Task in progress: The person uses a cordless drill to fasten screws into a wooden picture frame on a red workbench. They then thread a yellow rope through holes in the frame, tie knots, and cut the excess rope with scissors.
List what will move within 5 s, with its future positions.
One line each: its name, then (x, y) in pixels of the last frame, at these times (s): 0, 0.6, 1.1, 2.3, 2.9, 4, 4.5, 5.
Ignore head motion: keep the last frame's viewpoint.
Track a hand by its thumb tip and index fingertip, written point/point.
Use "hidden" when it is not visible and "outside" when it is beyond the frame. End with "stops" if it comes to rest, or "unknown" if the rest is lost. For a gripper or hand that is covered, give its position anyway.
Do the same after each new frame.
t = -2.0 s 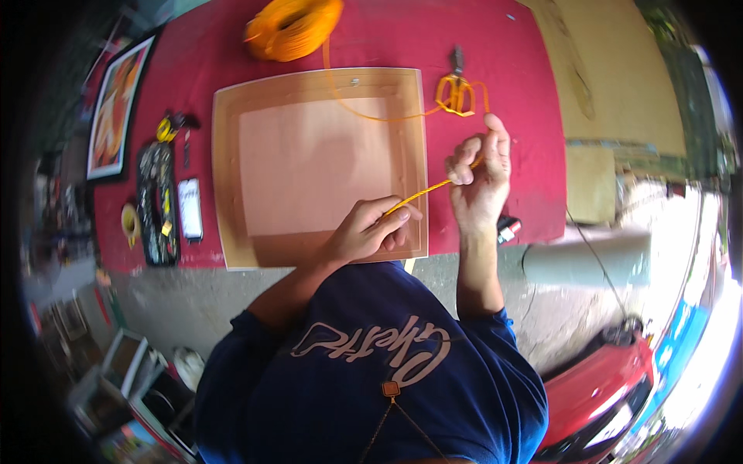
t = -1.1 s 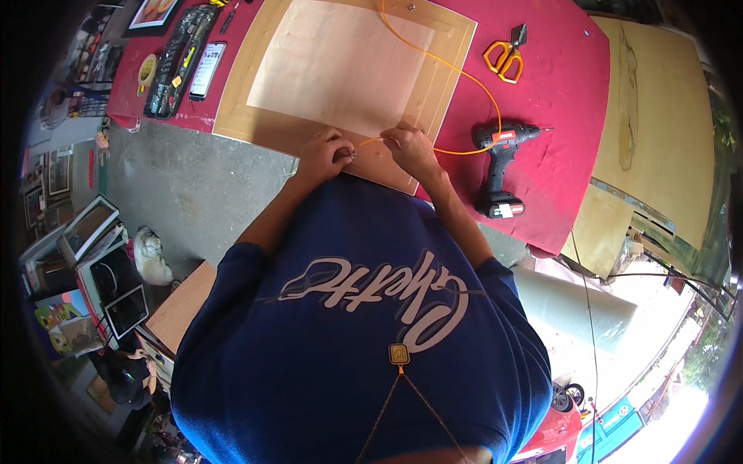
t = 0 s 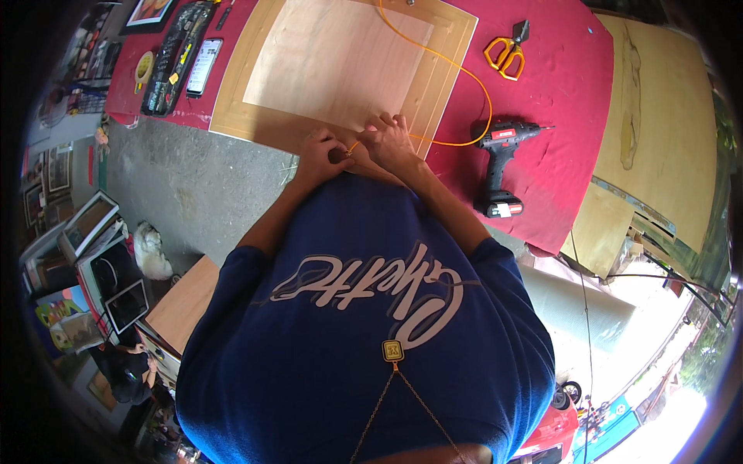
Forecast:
length of yellow rope: (450, 144) (436, 117) (426, 127) (357, 89) (332, 83) stops
left hand: (347, 158)/(341, 151) (345, 164)/(338, 170) (352, 143)/(359, 143) (357, 147)/(360, 141) (340, 138)/(347, 135) (352, 154)/(355, 148) (350, 144)/(355, 142) (348, 141)/(347, 139)
right hand: (365, 140)/(362, 140) (348, 166)/(347, 154) (355, 165)/(351, 155) (362, 144)/(365, 136) (357, 153)/(355, 145) (364, 156)/(362, 151) (353, 154)/(357, 149) (356, 157)/(359, 153)

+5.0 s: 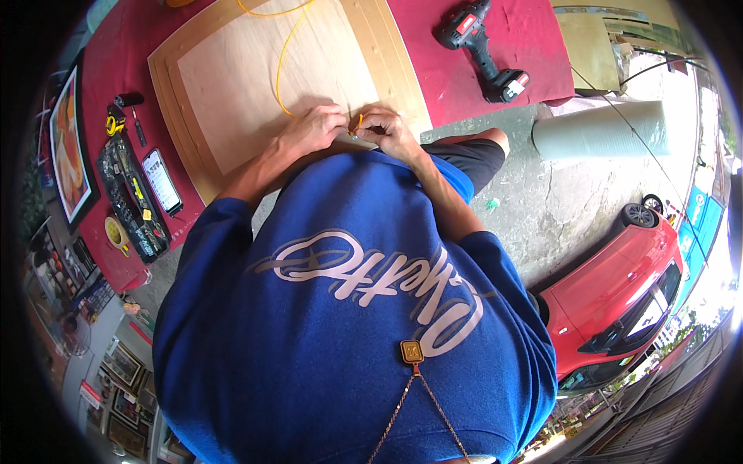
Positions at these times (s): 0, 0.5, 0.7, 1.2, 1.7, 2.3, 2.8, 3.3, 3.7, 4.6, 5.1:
length of yellow rope: (277, 93) (267, 102) (248, 118) (257, 111) (258, 112) (258, 108) (255, 105) (255, 110) (256, 120) (254, 134) (256, 132)
left hand: (340, 128)/(339, 127) (343, 132)/(339, 137) (340, 134)/(340, 133) (344, 130)/(346, 128) (341, 128)/(344, 127) (343, 125)/(345, 123) (339, 126)/(344, 123) (342, 127)/(345, 124) (343, 130)/(355, 122) (348, 150)/(341, 148) (352, 132)/(341, 129)
right hand: (358, 135)/(358, 130) (354, 133)/(354, 125) (355, 133)/(354, 126) (355, 124)/(353, 117) (360, 131)/(357, 127) (356, 133)/(356, 131) (362, 130)/(351, 123) (365, 130)/(353, 102) (355, 131)/(347, 110) (348, 121)/(346, 120) (349, 126)/(348, 121)

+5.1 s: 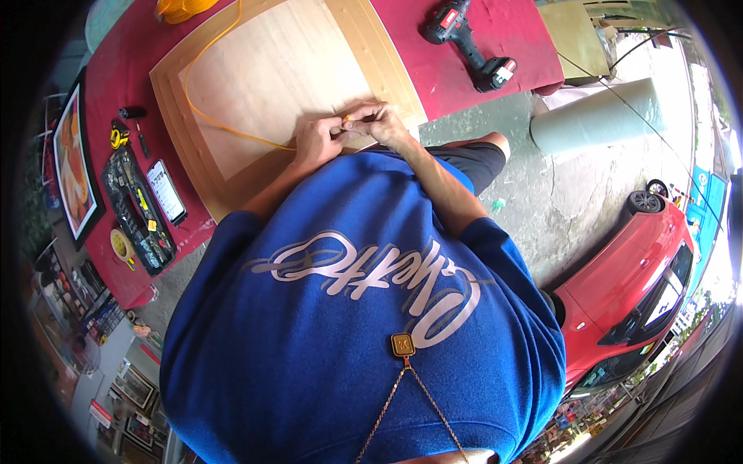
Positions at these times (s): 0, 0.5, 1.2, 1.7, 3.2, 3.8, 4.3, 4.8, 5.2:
length of yellow rope: (255, 138) (253, 139) (248, 137) (242, 136) (272, 92) (270, 99) (268, 99) (271, 88) (290, 73)
left hand: (349, 132)/(339, 131) (343, 124)/(341, 122) (318, 117)/(313, 123) (333, 130)/(326, 136) (335, 130)/(337, 126) (340, 125)/(337, 122) (337, 125)/(332, 124) (329, 123)/(333, 118) (340, 124)/(336, 122)
right hand: (346, 126)/(345, 122) (350, 134)/(343, 123) (347, 136)/(345, 127) (349, 135)/(345, 128) (344, 127)/(343, 121) (346, 120)/(344, 114) (350, 127)/(342, 123) (343, 125)/(334, 105) (342, 126)/(336, 110)

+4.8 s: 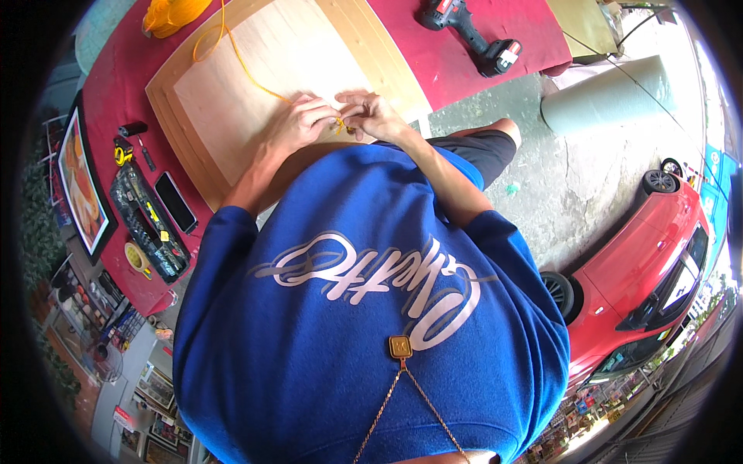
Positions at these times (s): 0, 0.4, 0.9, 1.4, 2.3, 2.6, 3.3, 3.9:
length of yellow rope: (268, 90) (286, 73) (263, 93) (267, 86) (268, 84) (266, 89) (273, 84) (308, 78)
left hand: (331, 120)/(335, 115) (342, 121)/(337, 119) (329, 115)/(327, 117) (331, 119)/(333, 118) (335, 121)/(331, 118) (331, 117)/(329, 115) (327, 115)/(326, 112) (283, 62)/(282, 60)
right hand: (346, 122)/(335, 102) (345, 122)/(338, 106) (342, 124)/(341, 119) (344, 124)/(343, 125) (344, 118)/(340, 113) (342, 121)/(342, 116) (345, 120)/(335, 118) (326, 97)/(322, 93)

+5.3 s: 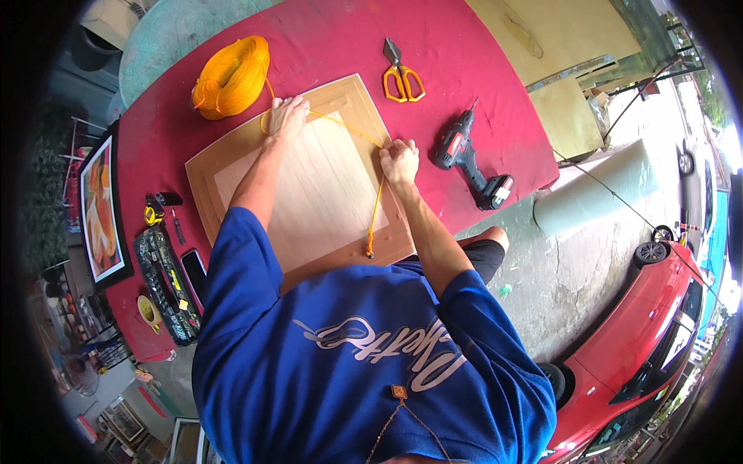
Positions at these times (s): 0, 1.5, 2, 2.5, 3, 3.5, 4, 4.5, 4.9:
length of yellow rope: (381, 186) (378, 210) (376, 152) (361, 153) (359, 195) (365, 179) stops
yellow-handled scissors: (401, 75) (401, 75) (401, 75) (382, 76) (326, 135) (320, 114) stops
left hand: (306, 110)/(307, 110) (303, 102)/(308, 96) (296, 108)/(301, 112) (286, 104)/(293, 105) (289, 102)/(295, 100) (295, 104)/(300, 105) (302, 108)/(304, 113) stops
right hand: (380, 151)/(385, 146) (321, 102)/(323, 102) (353, 91)/(359, 90) (384, 78)/(374, 80) (350, 118)/(321, 153) (339, 92)/(313, 126) (325, 96)/(308, 127) stops

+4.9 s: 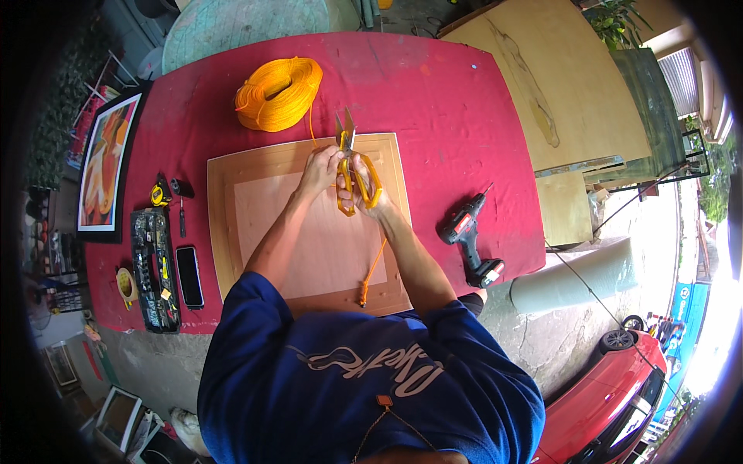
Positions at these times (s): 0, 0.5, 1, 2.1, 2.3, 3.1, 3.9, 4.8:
wooden picture frame: (310, 230) (310, 230) (310, 230) (310, 230) (320, 225) (329, 233) (344, 219) (323, 238)
length of yellow rope: (383, 244) (384, 238) (367, 204) (367, 204) (367, 204) (373, 232) (348, 166) (291, 235)
coil of yellow rope: (279, 94) (279, 94) (279, 94) (277, 59) stops
yellow-handled scissors: (352, 165) (355, 163) (426, 161) (439, 169) stops
left hand: (340, 153)/(339, 157) (340, 152)/(340, 156) (308, 148)/(311, 150) (267, 108)/(258, 90) (319, 153)/(304, 133) (351, 135)/(309, 119) unknown
right hand: (363, 153)/(342, 171) (374, 146)/(341, 166) (418, 155)/(421, 159) (413, 275)/(421, 276) (390, 304)/(399, 314) (398, 302)/(385, 311) (491, 250)/(479, 237) (304, 116)/(322, 103)

